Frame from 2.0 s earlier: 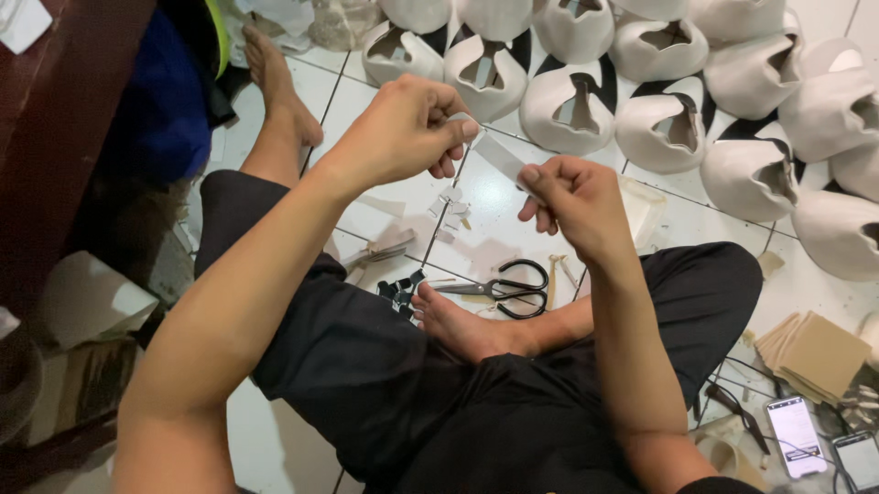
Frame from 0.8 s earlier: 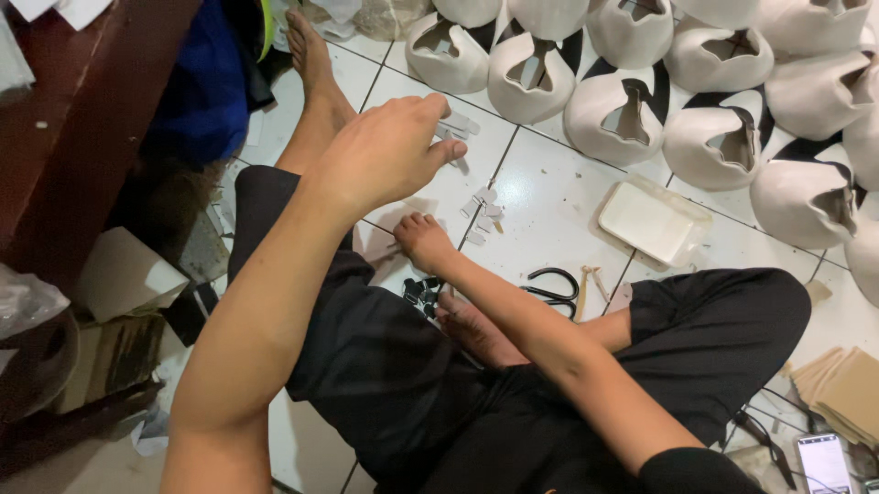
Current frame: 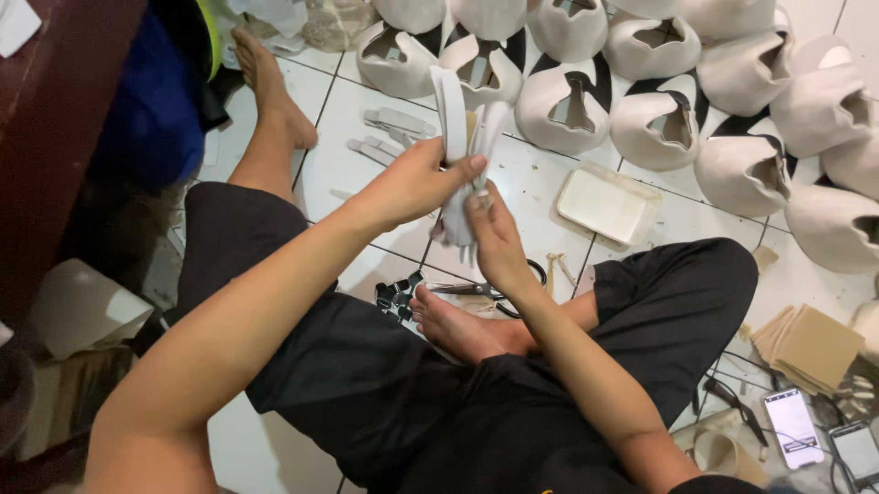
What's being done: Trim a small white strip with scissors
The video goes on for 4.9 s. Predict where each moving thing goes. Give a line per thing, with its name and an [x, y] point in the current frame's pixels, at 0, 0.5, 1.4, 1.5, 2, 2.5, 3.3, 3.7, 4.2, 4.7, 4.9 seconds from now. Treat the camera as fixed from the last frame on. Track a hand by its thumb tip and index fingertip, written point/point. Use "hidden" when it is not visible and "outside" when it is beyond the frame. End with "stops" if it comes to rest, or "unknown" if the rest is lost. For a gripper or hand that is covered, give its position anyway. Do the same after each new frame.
black-handled scissors: [483, 290] [483, 290] [483, 290] [483, 290] [483, 290] [483, 290] [483, 290] [483, 290] [483, 290] [492, 284] [501, 277]
folded white strap with buckle: [401, 137] [401, 137] [401, 137] [401, 137] [369, 118] [355, 127] [353, 137] [349, 139] [372, 144] stops
large bunch of white strips: [456, 172] [396, 218] [393, 275] stops
thin stack of white strips: [488, 144] [584, 198] [402, 100] [353, 59] [291, 22] outside outside outside [306, 10] [437, 65] [464, 68]
left hand: [483, 162]/[470, 174] [389, 235]/[382, 228] [422, 100]/[421, 108] [379, 20]/[377, 34] outside outside outside outside outside [455, 28]/[466, 37] [474, 50]/[493, 63]
right hand: [467, 199]/[461, 178] [569, 202]/[568, 193] [447, 147]/[452, 146] [427, 146]/[436, 145] [393, 147]/[395, 144] [378, 166]/[377, 151] [370, 175]/[377, 164] [364, 164]/[373, 150] [408, 176]/[414, 164] [520, 292]/[516, 275] [525, 292]/[524, 269]

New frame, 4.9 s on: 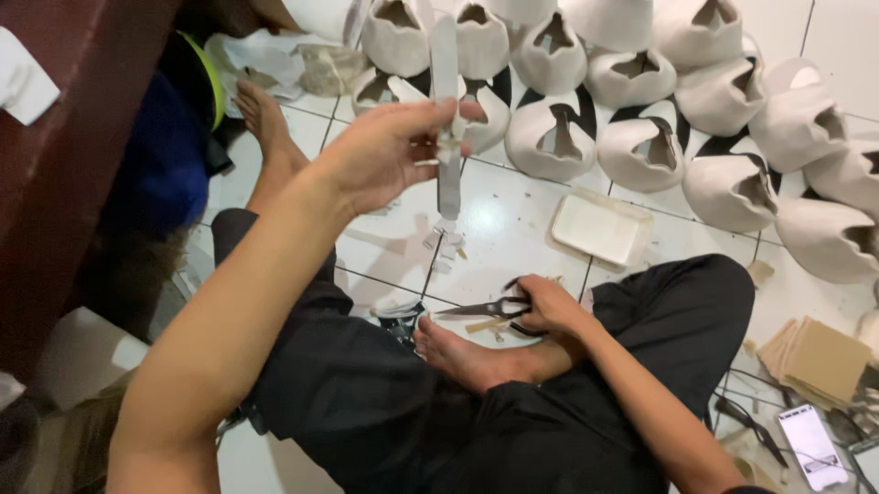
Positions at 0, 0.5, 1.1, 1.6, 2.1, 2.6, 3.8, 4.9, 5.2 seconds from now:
black-handled scissors: [500, 307] [586, 332] [569, 338] [574, 335] [564, 351] [516, 292] [501, 299] stops
thin stack of white strips: [448, 121] [523, 134] [534, 173] [537, 198] [548, 221] [555, 212] [514, 219] [479, 258] [481, 260]
left hand: [455, 106]/[474, 114] [492, 141]/[500, 149] [530, 174]/[527, 197] [531, 193]/[491, 233] [540, 208]/[510, 240] [528, 186]/[512, 203] [517, 190]/[509, 203] [454, 145]/[443, 126] [453, 146]/[444, 130]
right hand: [525, 320]/[523, 298] [596, 366]/[529, 338] [609, 370]/[553, 398] [609, 385]/[574, 381] [564, 404]/[545, 370] [512, 309]/[529, 306] [553, 246]/[524, 222] [485, 244]/[498, 247] [481, 254]/[492, 252]

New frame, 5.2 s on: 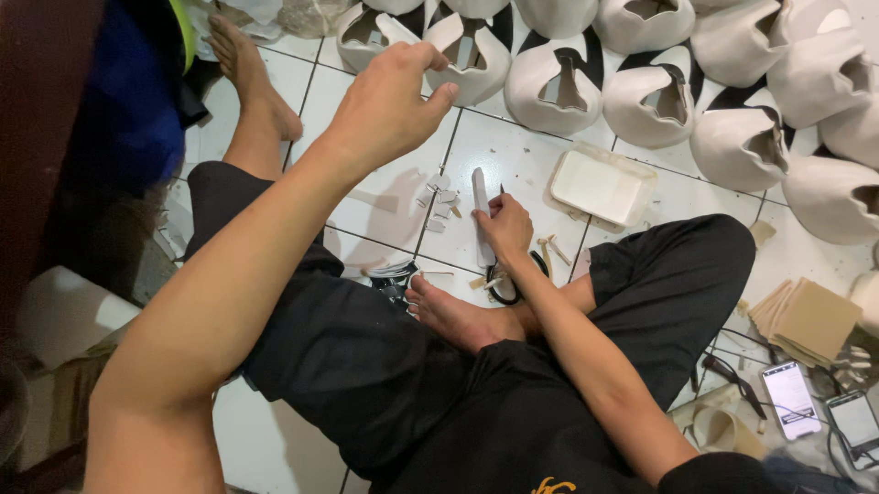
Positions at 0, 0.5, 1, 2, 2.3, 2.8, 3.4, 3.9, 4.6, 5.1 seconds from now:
single white strip: hidden [500, 192] [442, 169] [514, 144] [611, 113] [654, 123] [603, 127] [613, 180] [545, 179] [558, 172]
small white tab with metal buckle: hidden hidden hidden [490, 201] [494, 100] [495, 94] [486, 109] [496, 83] [495, 72] [509, 82]
left hand: [450, 88]/[440, 70] [451, 91]/[441, 77] [441, 87]/[430, 77] [482, 215]/[512, 164] [506, 119]/[501, 101] [503, 96]/[489, 92] [504, 99]/[503, 98] [506, 91]/[507, 75] [502, 79]/[491, 69] [518, 88]/[509, 76]
right hand: [477, 212]/[489, 210] [500, 182]/[498, 192] [444, 187]/[450, 173] [488, 200]/[516, 166] [632, 86]/[619, 82] [645, 108]/[662, 105] [620, 115]/[640, 130] [586, 143]/[612, 144] [527, 168]/[541, 161] [547, 157]/[556, 156]

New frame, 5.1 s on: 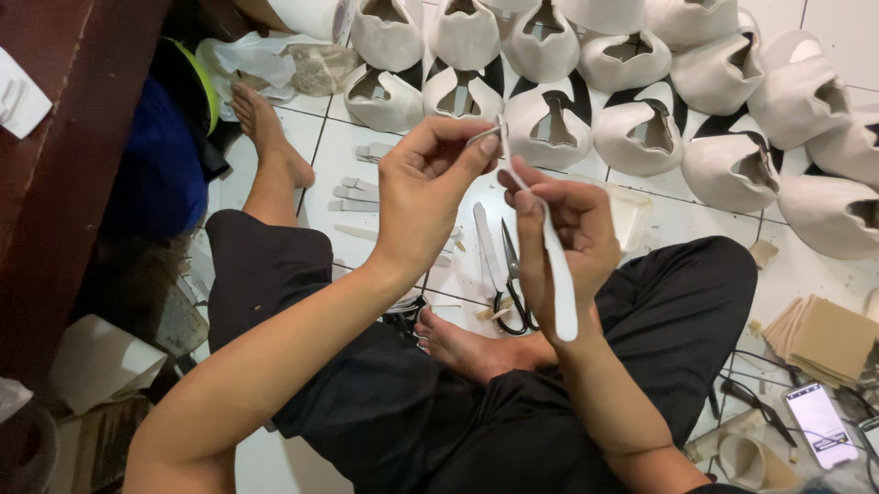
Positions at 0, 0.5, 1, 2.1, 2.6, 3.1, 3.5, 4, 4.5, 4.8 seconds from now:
single white strip: [536, 206] [547, 185] [548, 171] [597, 174] [609, 168] [621, 171] [619, 163] [550, 211] [521, 213] [538, 207]
small white tab with metal buckle: [488, 132] [506, 150] [517, 162] [518, 167] [525, 175] [543, 189] [542, 180] hidden hidden hidden
left hand: [495, 137]/[488, 127] [513, 157]/[509, 146] [522, 166]/[517, 157] [518, 168]/[512, 167] [525, 177]/[517, 174] [539, 194]/[529, 192] [539, 186]/[528, 186] [549, 202]/[570, 195] [517, 157]/[537, 147] [527, 189]/[543, 169]
right hand: [523, 195]/[532, 193] [531, 174]/[552, 159] [532, 163]/[560, 168] [626, 183]/[608, 165] [647, 174]/[642, 171] [666, 172]/[677, 188] [671, 166]/[678, 172] [550, 218]/[555, 214] [526, 268]/[519, 262] [550, 213]/[559, 181]

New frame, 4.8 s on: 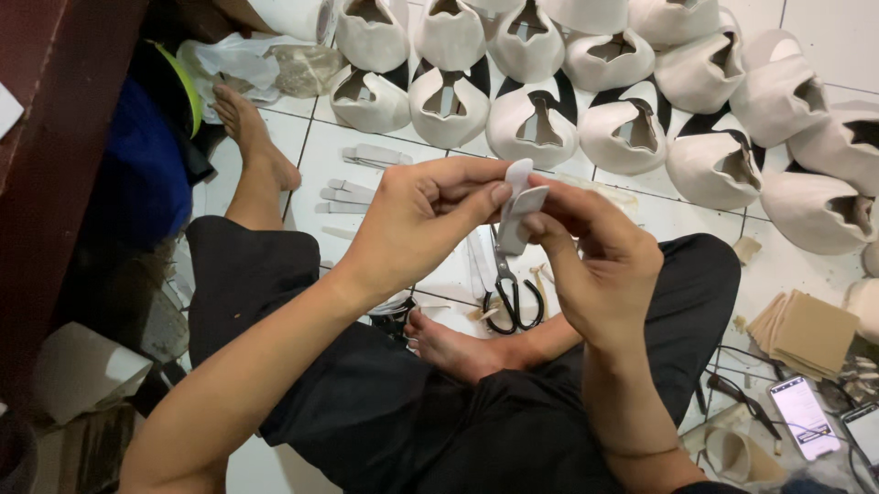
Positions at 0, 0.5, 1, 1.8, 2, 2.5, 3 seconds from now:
single white strip: [518, 210] [520, 216] [512, 218] [483, 199] [484, 206] [457, 176] [443, 175]
left hand: [506, 193]/[522, 173] [504, 196]/[523, 190] [514, 207]/[521, 201] [456, 198]/[449, 205] [456, 198]/[447, 209] [430, 172]/[408, 186] [368, 150]/[358, 125]
right hand: [530, 216]/[539, 184] [526, 217]/[544, 207] [519, 213]/[541, 210] [495, 194]/[499, 185] [469, 210]/[464, 186] [482, 170]/[487, 186] [458, 172]/[455, 182]

